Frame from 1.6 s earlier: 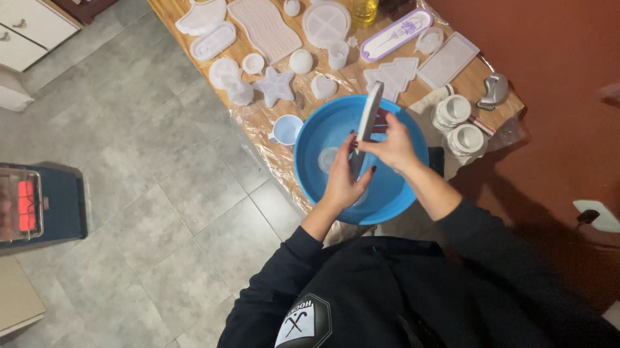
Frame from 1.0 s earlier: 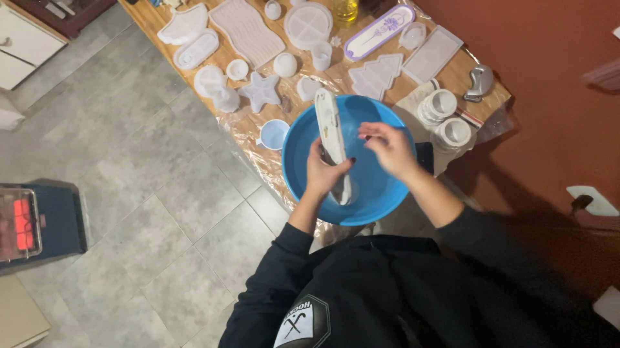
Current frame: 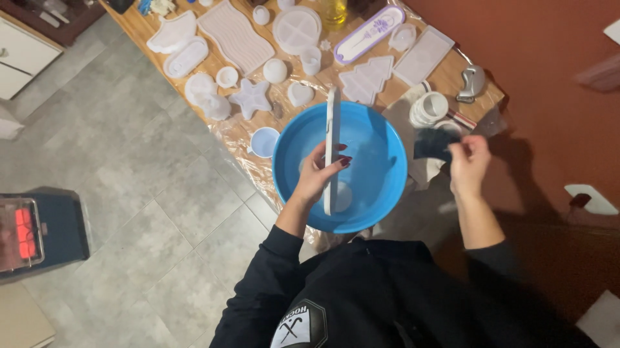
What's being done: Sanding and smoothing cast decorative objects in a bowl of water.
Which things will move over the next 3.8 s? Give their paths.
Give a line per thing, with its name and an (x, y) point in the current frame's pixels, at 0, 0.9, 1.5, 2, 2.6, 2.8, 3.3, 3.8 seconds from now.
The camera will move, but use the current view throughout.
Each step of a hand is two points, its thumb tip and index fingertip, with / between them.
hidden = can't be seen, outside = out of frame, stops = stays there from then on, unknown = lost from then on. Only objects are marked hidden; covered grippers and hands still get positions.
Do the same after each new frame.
white oval cast tray: (331, 150) (352, 149) (356, 155) (354, 152) (367, 163) (372, 163) (362, 155) (371, 158)
dark sandpaper piece: (435, 144) (379, 121) (382, 129) (390, 136) (382, 125) (385, 126) (402, 141) (395, 135)
left hand: (343, 163)/(340, 140) (368, 179)/(338, 133) (365, 180)/(339, 137) (362, 177)/(336, 136) (373, 189)/(350, 142) (376, 191)/(354, 144) (370, 179)/(345, 136) (374, 187)/(360, 141)
right hand: (448, 144)/(456, 142) (393, 117)/(374, 112) (398, 130)/(379, 131) (405, 134)/(385, 131) (406, 132)/(391, 141) (407, 132)/(387, 130) (409, 139)/(389, 122) (408, 158)/(395, 129)

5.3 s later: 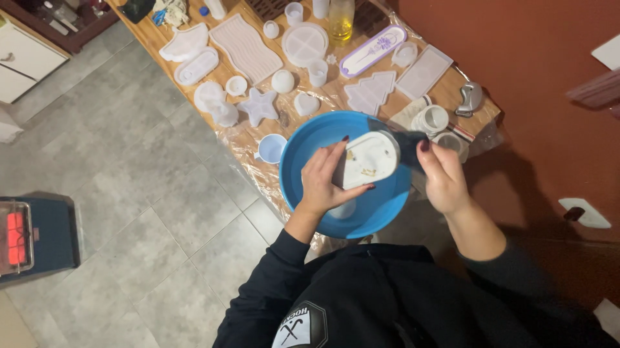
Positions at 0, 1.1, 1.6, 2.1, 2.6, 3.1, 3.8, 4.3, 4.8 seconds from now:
white oval cast tray: (366, 160) (341, 153) (348, 156) (354, 168) stops
dark sandpaper piece: (405, 143) (382, 136) (394, 145) (375, 116) (362, 144) (372, 142) (385, 123) (385, 125) (374, 145)
left hand: (371, 185)/(346, 140) (323, 151)/(351, 123) (328, 154)/(363, 137) (362, 177)/(373, 160) (359, 175)/(370, 159) (363, 181)/(373, 161) stops
right hand: (425, 145)/(421, 164) (399, 141)/(394, 150) (393, 140)/(391, 136) (370, 134)/(359, 113) (362, 160)/(365, 156) (370, 157)/(368, 148) (373, 136)/(382, 142) (385, 128)/(374, 121) (372, 142)/(380, 147)

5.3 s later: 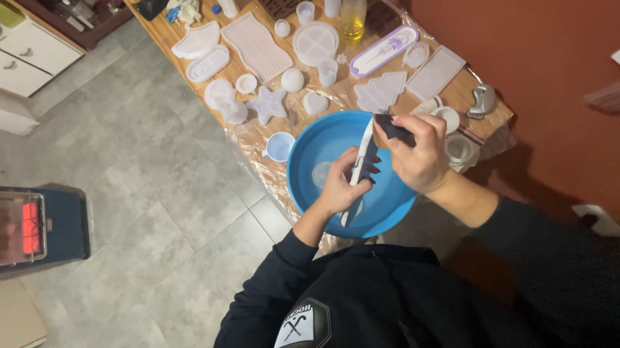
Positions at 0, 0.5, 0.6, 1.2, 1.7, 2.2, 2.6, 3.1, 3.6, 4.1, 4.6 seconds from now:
white oval cast tray: (361, 168) (365, 146) (372, 151) (372, 164) (368, 166) (366, 166) (365, 165) (369, 165) (371, 164) stops
dark sandpaper piece: (390, 130) (426, 105) (435, 114) (429, 140) (391, 145) (388, 152) (389, 157) (394, 162) (391, 156) stops
left hand: (368, 183)/(378, 161) (368, 163)/(362, 131) (379, 168)/(368, 134) (379, 183)/(360, 140) (384, 183)/(368, 143) (382, 182)/(365, 145) (382, 183)/(365, 145) (381, 185)/(369, 146) (382, 182)/(370, 146) (383, 182)/(372, 145) (380, 178)/(368, 141)
right hand: (385, 127)/(383, 124) (415, 128)/(402, 107) (423, 122)/(418, 102) (427, 146)/(426, 134) (388, 157)/(382, 145) (391, 164)/(376, 148) (387, 168)/(378, 156) (391, 169)/(380, 157) (393, 165)/(380, 151) stops

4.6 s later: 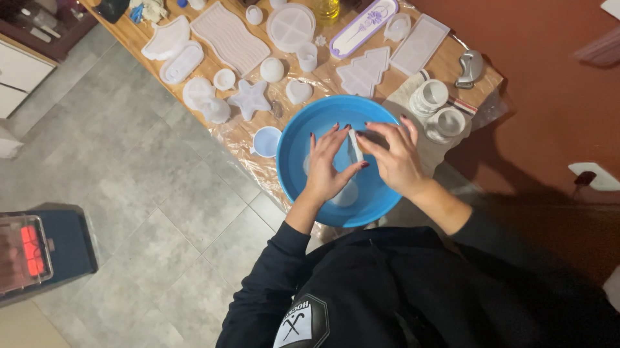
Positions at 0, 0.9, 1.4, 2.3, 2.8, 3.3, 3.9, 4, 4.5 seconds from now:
dark sandpaper piece: (373, 138) (372, 136) (373, 138) (372, 140) (370, 142) (371, 144) (374, 149) (370, 154) (372, 157)

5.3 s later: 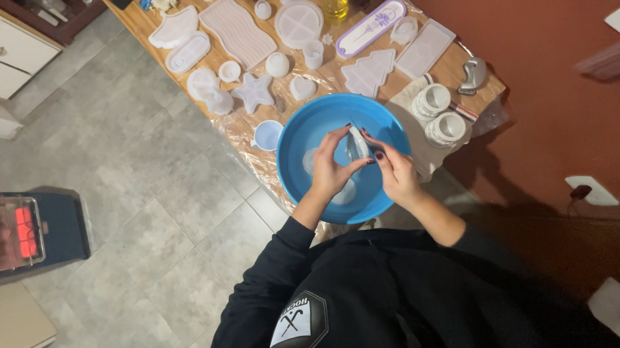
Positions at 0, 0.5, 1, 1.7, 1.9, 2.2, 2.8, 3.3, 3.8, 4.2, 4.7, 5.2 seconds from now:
dark sandpaper piece: (373, 146) (374, 138) (373, 143) (375, 143) (375, 141) (376, 143) (371, 139) (371, 145) (378, 158) (386, 136) (379, 151) (378, 145)
right hand: (378, 151)/(369, 135) (380, 142)/(370, 130) (379, 149)/(370, 136) (380, 144)/(371, 133) (381, 143)/(372, 132) (381, 143)/(370, 131) (383, 148)/(370, 133) (379, 153)/(370, 141) (390, 162)/(383, 155) (405, 138)/(399, 127) (384, 155)/(378, 143) (386, 149)/(378, 133)

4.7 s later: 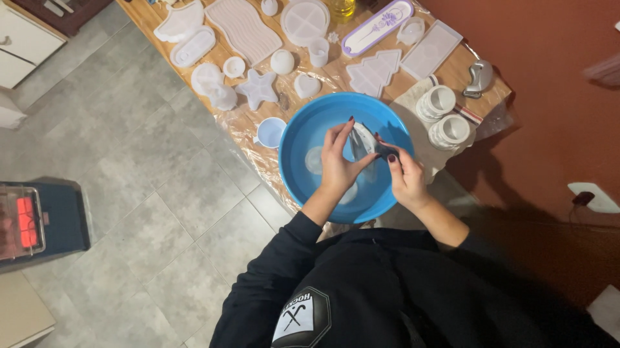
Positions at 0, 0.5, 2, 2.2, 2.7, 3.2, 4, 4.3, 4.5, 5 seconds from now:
white oval cast tray: (362, 142) (367, 145) (369, 145) (365, 144) (368, 148) (371, 149) (370, 157) (368, 159) (369, 157) (364, 149)
dark sandpaper piece: (385, 151) (384, 146) (383, 146) (389, 135) (389, 144) (391, 148) (369, 132) (370, 135) stops
left hand: (375, 155)/(353, 119) (380, 158)/(359, 121) (377, 163)/(362, 123) (382, 152)/(349, 127) (383, 153)/(352, 134) (387, 158)/(358, 132) (374, 178)/(354, 126) (372, 178)/(354, 127) (371, 177)/(355, 126) (364, 159)/(364, 134)
right hand: (390, 155)/(384, 143) (392, 149)/(385, 133) (390, 151)/(382, 136) (398, 143)/(391, 129) (394, 150)/(387, 133) (397, 157)/(390, 136) (389, 151)/(375, 133) (389, 153)/(375, 138) (388, 150)/(374, 133) (383, 154)/(375, 137)

